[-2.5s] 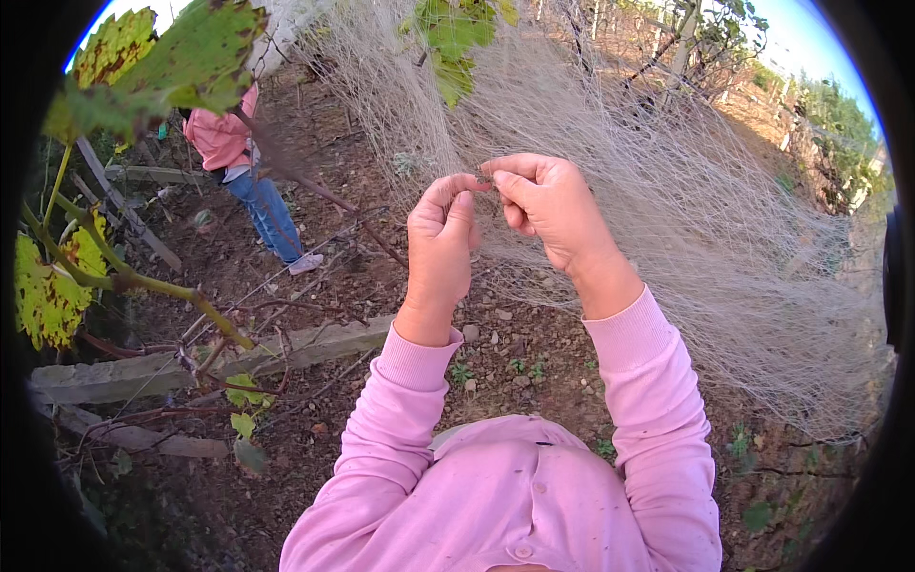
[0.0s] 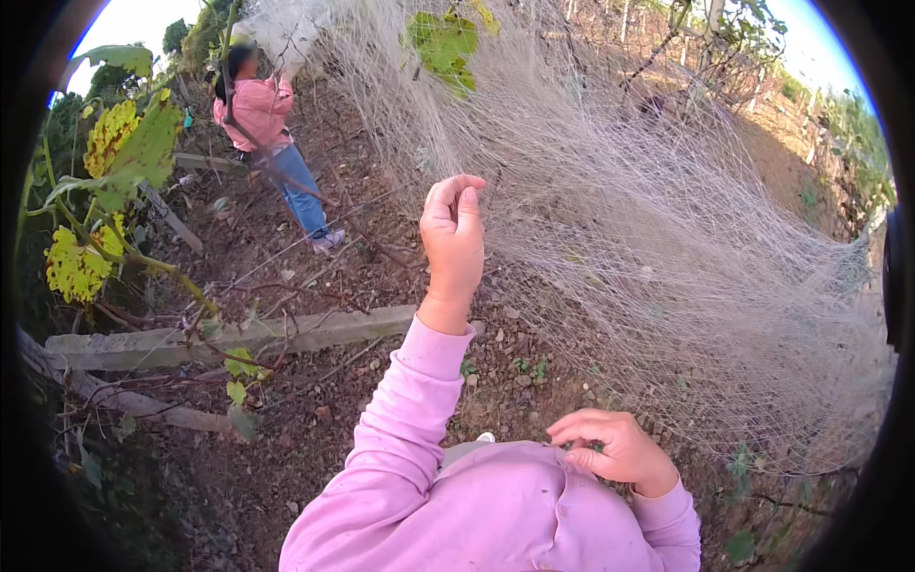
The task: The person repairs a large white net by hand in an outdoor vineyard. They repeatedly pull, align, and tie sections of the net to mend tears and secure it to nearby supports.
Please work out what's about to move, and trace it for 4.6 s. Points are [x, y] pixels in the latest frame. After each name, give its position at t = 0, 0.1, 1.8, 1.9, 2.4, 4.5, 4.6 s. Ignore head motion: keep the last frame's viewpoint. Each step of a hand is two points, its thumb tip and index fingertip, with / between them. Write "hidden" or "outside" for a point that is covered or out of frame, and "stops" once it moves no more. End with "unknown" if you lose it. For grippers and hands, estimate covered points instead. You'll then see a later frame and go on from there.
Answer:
large white net: [629, 236] [629, 238] [579, 233] [580, 232] [617, 233] [595, 211] [595, 209]
left hand: [468, 190]/[477, 186] [471, 190]/[479, 185] [458, 192]/[454, 187] [474, 194]/[468, 187] [459, 194]/[459, 189] [470, 178]/[460, 159] [473, 175]/[463, 156]
right hand: [570, 458]/[568, 444] [559, 453]/[553, 435] [588, 162]/[603, 96] [596, 163]/[602, 105] [548, 197]/[527, 165] [532, 267]/[526, 260] [519, 325]/[514, 319]

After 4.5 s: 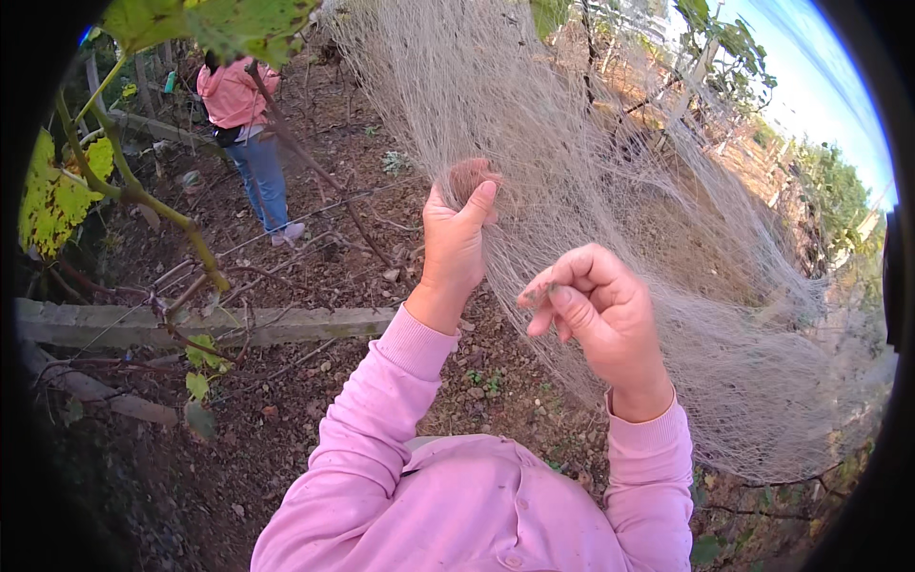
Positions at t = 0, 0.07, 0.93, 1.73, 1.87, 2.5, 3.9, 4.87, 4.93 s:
large white net: [600, 229] [599, 227] [630, 307] [685, 335] [687, 344] [700, 314] [712, 292] [694, 292] [700, 298]
thin green vine shoot with leaves: hidden hidden hidden hidden hidden hidden [734, 467] [773, 428] [780, 429]
left hand: [488, 181]/[476, 161] [489, 179]/[478, 160] [421, 186]/[417, 168] [641, 276]/[587, 203] [736, 404]/[766, 338] [702, 360]/[719, 344] [692, 339]/[713, 327] [674, 345]/[693, 332] [672, 343]/[693, 330]
right hand: [558, 271]/[552, 264] [540, 326]/[534, 319] [593, 440]/[612, 413] [637, 429]/[648, 420] [636, 427]/[646, 417] [736, 464]/[757, 452] [730, 513]/[730, 512] [775, 452]/[792, 440] [781, 456]/[797, 447]

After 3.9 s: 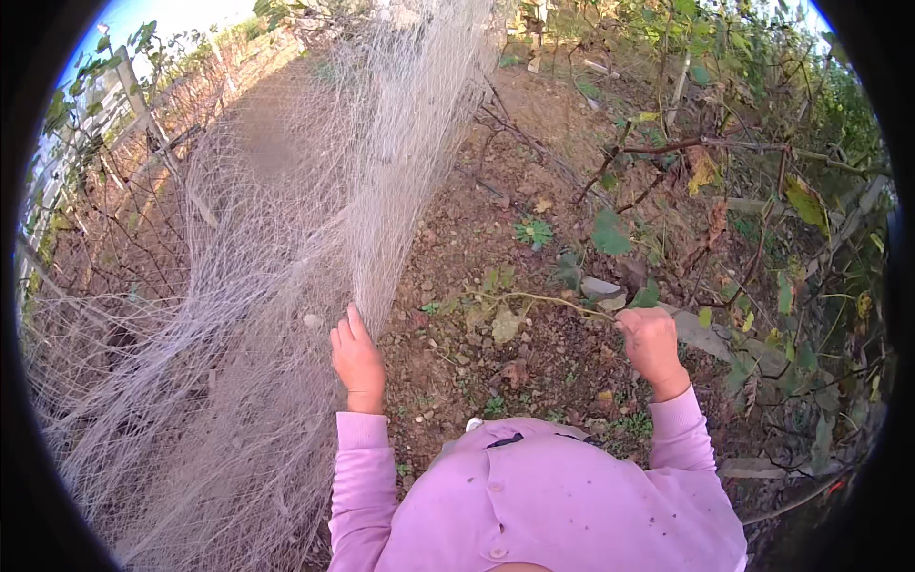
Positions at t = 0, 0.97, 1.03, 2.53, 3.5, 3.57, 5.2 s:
large white net: [300, 293] [303, 297] [312, 287] [342, 294] [358, 271] [357, 272] [382, 239]
thin green vine shoot with leaves: [558, 300] [532, 241] [539, 228] hidden [578, 255] stops
left hand: [358, 334]/[347, 301] [365, 337]/[352, 308] [362, 339]/[350, 308] [416, 331]/[404, 302] [442, 223]/[440, 201] [436, 225]/[432, 207] [369, 129]/[348, 113]
right hand: [623, 327]/[622, 327] [569, 248]/[569, 218] [582, 237]/[586, 210] [502, 229]/[491, 199] [460, 243]/[464, 244] [464, 244]/[467, 243] [465, 257]/[468, 259]

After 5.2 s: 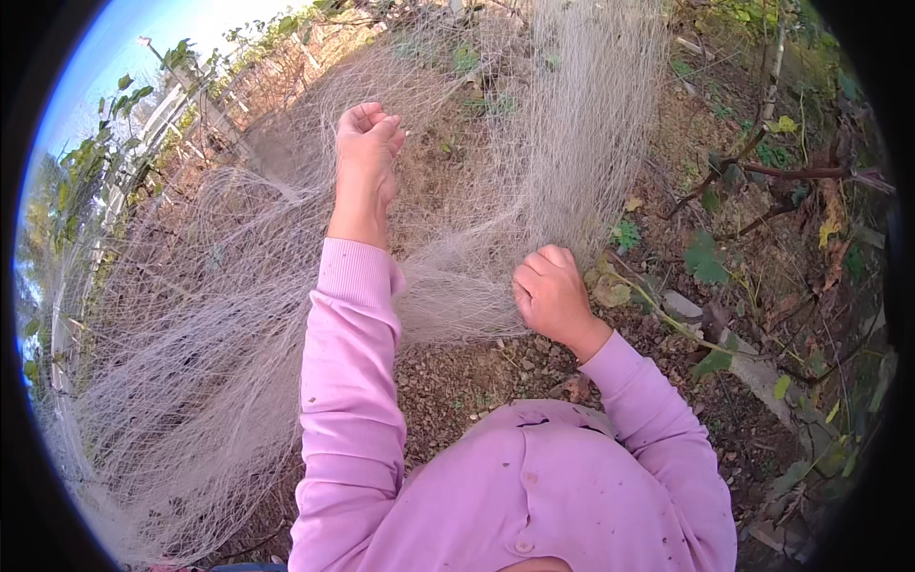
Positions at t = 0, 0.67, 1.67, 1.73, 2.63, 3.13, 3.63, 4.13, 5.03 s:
large white net: [415, 257] [447, 254] [410, 280] [411, 280] [438, 246] [481, 206] [490, 213] [500, 206] [480, 204]
thin green vine shoot with leaves: [655, 305] [655, 305] [655, 305] [655, 305] [655, 305] [698, 360] [765, 356] [769, 356] [793, 300]
left hand: [399, 119]/[376, 99] [471, 144]/[457, 127] [511, 291]/[506, 282] [513, 293]/[508, 282] [497, 300]/[496, 259] [502, 296]/[501, 259] [501, 315]/[499, 283] [511, 315]/[510, 283] [509, 331]/[506, 297]
right hand: [522, 282]/[525, 285] [542, 301]/[547, 301] [513, 318]/[512, 282] [514, 317]/[513, 281] [685, 371]/[710, 352] [691, 377]/[691, 379] [775, 401]/[773, 411] [781, 382]/[778, 391] [792, 309]/[792, 308]

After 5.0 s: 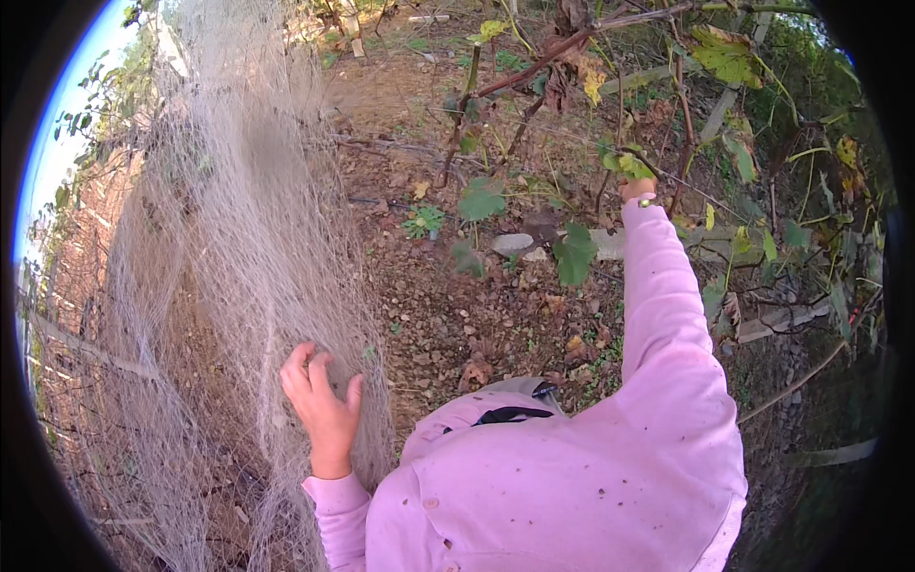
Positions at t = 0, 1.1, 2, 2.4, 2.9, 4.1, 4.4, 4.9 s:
large white net: [257, 293] [276, 395] [275, 363] [260, 349] [273, 336] [270, 341] [274, 342] [263, 342]
thin green vine shoot with leaves: [608, 169] [511, 195] stops
left hand: [356, 380]/[328, 358] [375, 364]/[366, 342] [346, 346]/[318, 322] [337, 326]/[320, 307] [361, 273]/[352, 260] [428, 354]/[421, 328] [357, 269]/[346, 253] [346, 270]/[343, 267]
right hand: [612, 177]/[612, 175] [342, 294]/[334, 265] [390, 280]/[380, 249] [377, 258]/[381, 241] [371, 276]/[375, 267] [368, 265]/[368, 261] [376, 265]/[376, 265] [373, 269]/[376, 234]

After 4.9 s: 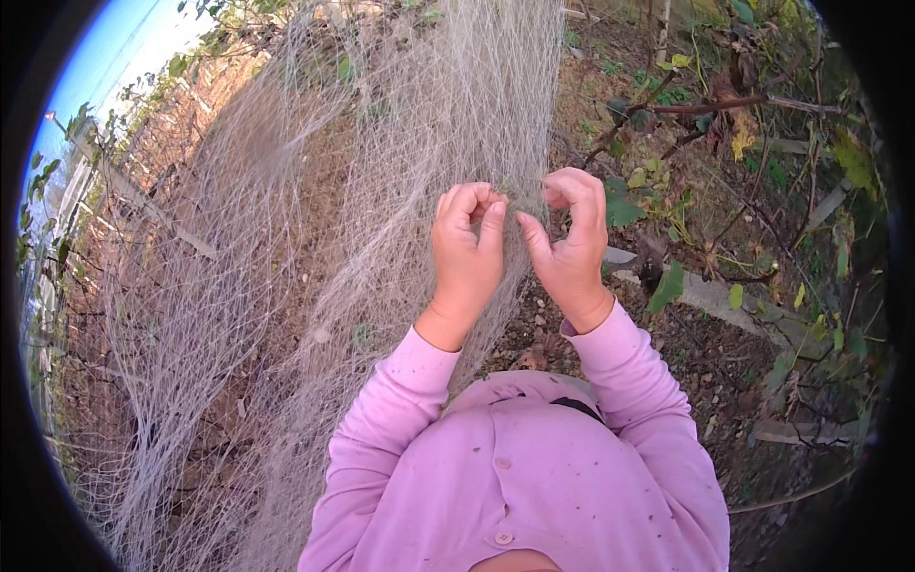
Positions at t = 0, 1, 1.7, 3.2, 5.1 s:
large white net: [386, 243] [380, 257] [376, 236] [398, 228] [383, 246]
left hand: [498, 207]/[495, 203] [484, 204]/[482, 204] [520, 234]/[515, 220] [356, 203]/[378, 212] [334, 229]/[360, 239]
right hand: [524, 216]/[547, 183] [569, 241]/[576, 241] [492, 183]/[473, 150] [470, 76]/[470, 52] [404, 27]/[403, 24]

